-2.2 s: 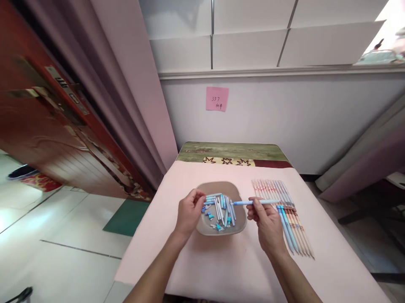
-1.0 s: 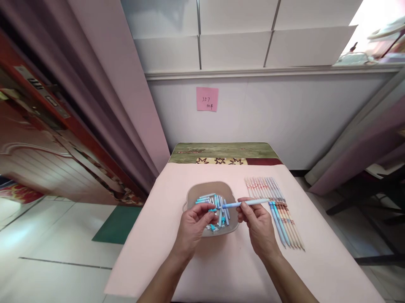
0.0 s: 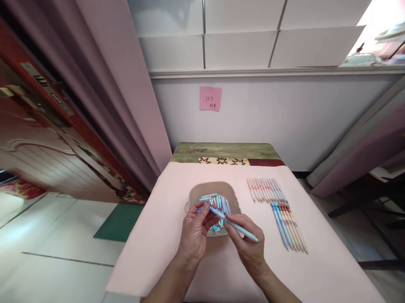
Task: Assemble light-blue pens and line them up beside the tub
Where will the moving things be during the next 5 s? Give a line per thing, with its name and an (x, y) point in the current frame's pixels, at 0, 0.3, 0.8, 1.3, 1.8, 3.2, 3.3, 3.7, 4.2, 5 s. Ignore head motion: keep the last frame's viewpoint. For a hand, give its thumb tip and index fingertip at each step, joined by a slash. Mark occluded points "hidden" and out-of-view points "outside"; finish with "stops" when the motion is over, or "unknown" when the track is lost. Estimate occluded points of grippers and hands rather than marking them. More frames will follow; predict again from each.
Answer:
light-blue pen: (233, 225) (226, 222) (230, 233) (244, 220) (237, 222) (263, 220) (272, 219) (276, 218) (278, 229) (278, 229)
beige plastic tub of pen parts: (214, 209) (214, 209) (214, 209) (214, 209) (214, 209) (214, 209) (214, 209) (214, 209) (215, 212) (218, 229)
small teal pen clip: (200, 210) (201, 203) (199, 195) hidden hidden hidden hidden hidden hidden hidden
left hand: (209, 206)/(207, 203) (207, 205)/(202, 200) (203, 197)/(200, 194) (200, 210)/(207, 206) (211, 206)/(214, 207) (209, 222)/(206, 216) (197, 235)/(194, 228) (186, 242)/(183, 236) (200, 240)/(193, 222) (185, 244)/(184, 231)
right hand: (227, 227)/(225, 218) (234, 223)/(231, 210) (229, 228)/(229, 233) (244, 214)/(244, 219) (236, 219)/(234, 218) (266, 229)/(266, 229) (277, 229)/(277, 229) (279, 226)/(280, 226) (249, 231)/(242, 211) (235, 226)/(231, 224)

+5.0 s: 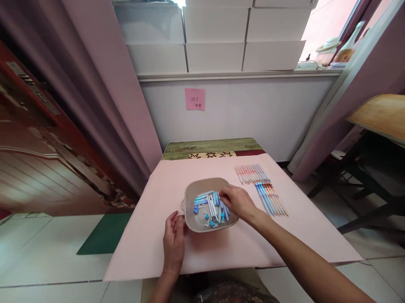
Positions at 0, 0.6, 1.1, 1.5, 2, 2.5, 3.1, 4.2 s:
short blue pen upper section: hidden hidden (201, 208) (174, 214) (180, 222) (192, 227) (190, 225) (183, 224)
left hand: (181, 219)/(179, 212) (178, 222)/(186, 214) (200, 216)/(204, 205) (183, 217)/(183, 215) (185, 224)/(183, 222) (196, 227)/(194, 223) (187, 226)/(187, 224) (184, 226)/(185, 224)
right hand: (224, 198)/(221, 198) (207, 200)/(206, 200) (208, 209)/(206, 208) (205, 200)/(203, 202) (206, 202)/(204, 202) (204, 221)/(202, 218) (215, 217)/(207, 208) (203, 204)/(202, 206)

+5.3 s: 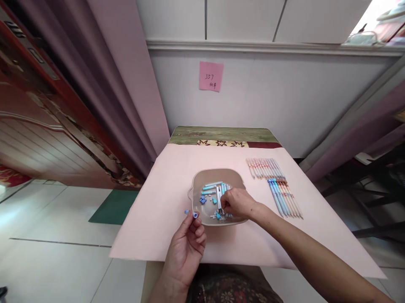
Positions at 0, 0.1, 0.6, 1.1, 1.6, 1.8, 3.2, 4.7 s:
short blue pen upper section: (191, 214) (191, 214) (192, 216) (197, 199) (205, 192) (204, 191) (207, 204) (193, 205)
left hand: (193, 215)/(195, 215) (193, 214)/(195, 216) (195, 218)/(197, 219) (201, 201)/(203, 199) (208, 194)/(208, 191) (207, 193)/(207, 191) (212, 205)/(214, 203) (195, 206)/(197, 204)
right hand: (228, 209)/(224, 209) (228, 212)/(224, 211) (226, 203)/(226, 204) (223, 194)/(224, 195) (220, 193)/(222, 193) (219, 192)/(221, 195) (223, 211)/(220, 213) (215, 205)/(214, 205)

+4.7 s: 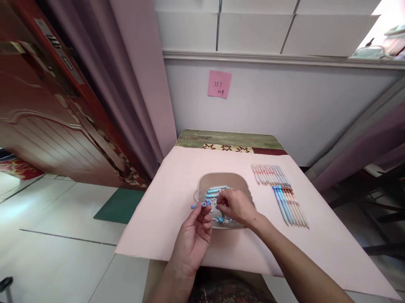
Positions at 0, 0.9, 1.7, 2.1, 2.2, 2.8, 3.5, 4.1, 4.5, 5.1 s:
short blue pen upper section: (199, 205) (197, 206) (198, 208) (199, 208) (199, 210) (187, 207) (181, 206) (184, 208) (190, 207) (196, 210)
white pen refill: hidden hidden hidden (221, 208) (225, 213) (204, 209) (199, 205) (202, 206) (209, 209) (215, 212)
pale blue pen barrel: hidden hidden hidden hidden hidden hidden hidden (245, 209) (241, 213) (234, 215)
left hand: (201, 206)/(202, 205) (198, 206)/(201, 209) (201, 208)/(203, 209) (202, 209)/(205, 207) (203, 209)/(206, 207) (193, 209)/(192, 206) (185, 208)/(185, 205) (190, 208)/(189, 205) (195, 208)/(195, 206) (203, 210)/(204, 208)
right hand: (219, 208)/(219, 207) (237, 196)/(237, 198) (227, 203)/(228, 201) (233, 212)/(231, 213) (232, 217)/(230, 217) (236, 197)/(233, 188) (234, 198)/(234, 195) (248, 213)/(240, 209) (246, 217)/(237, 215) (237, 218)/(231, 213)

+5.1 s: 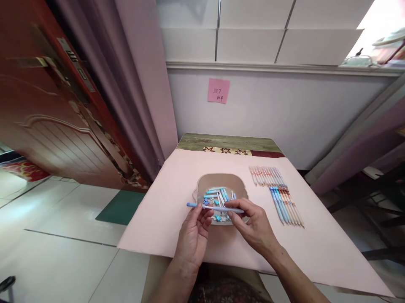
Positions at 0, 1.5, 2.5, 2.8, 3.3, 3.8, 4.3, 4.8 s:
short blue pen upper section: (195, 205) (205, 200) (213, 194) (213, 194) (203, 184) (196, 181) (201, 187) (203, 196)
white pen refill: (211, 208) hidden hidden hidden hidden hidden (221, 196) (223, 206)
pale blue pen barrel: (228, 210) (235, 202) hidden hidden (233, 201) (234, 204) (235, 208) (238, 214)
left hand: (201, 206)/(201, 204) (208, 202)/(209, 201) (219, 194)/(223, 195) (217, 191)/(221, 193) (203, 186)/(204, 184) (198, 184)/(199, 182) (206, 189)/(207, 188) (213, 198)/(213, 198)
right hand: (232, 213)/(226, 208) (237, 205)/(236, 203) (224, 195)/(221, 201) (228, 190)/(221, 199) (242, 183)/(238, 183) (233, 201)/(232, 201) (233, 208)/(234, 209) (234, 214)/(232, 212)

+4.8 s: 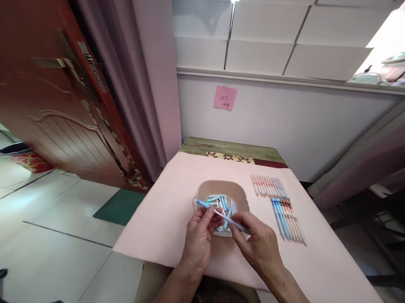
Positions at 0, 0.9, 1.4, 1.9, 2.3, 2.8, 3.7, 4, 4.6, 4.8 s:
white pen refill: (224, 217) (224, 220) (223, 219) (221, 216) (231, 210) hidden hidden hidden hidden hidden
pale blue pen barrel: (239, 226) (240, 229) (240, 229) (238, 226) (247, 224) (231, 209) hidden hidden hidden hidden
left hand: (214, 208)/(214, 207) (214, 212)/(216, 211) (213, 211)/(216, 210) (210, 209)/(213, 207) (202, 208)/(205, 206) (207, 208)/(210, 207) (214, 205)/(216, 203) (211, 203)/(215, 204) stops
right hand: (235, 226)/(233, 224) (234, 228)/(232, 224) (235, 229)/(233, 225) (234, 227)/(232, 223) (241, 221)/(241, 220) (230, 207)/(232, 210) (222, 211)/(217, 208) (221, 215)/(218, 210) (225, 208)/(222, 211) (224, 209)/(222, 214)

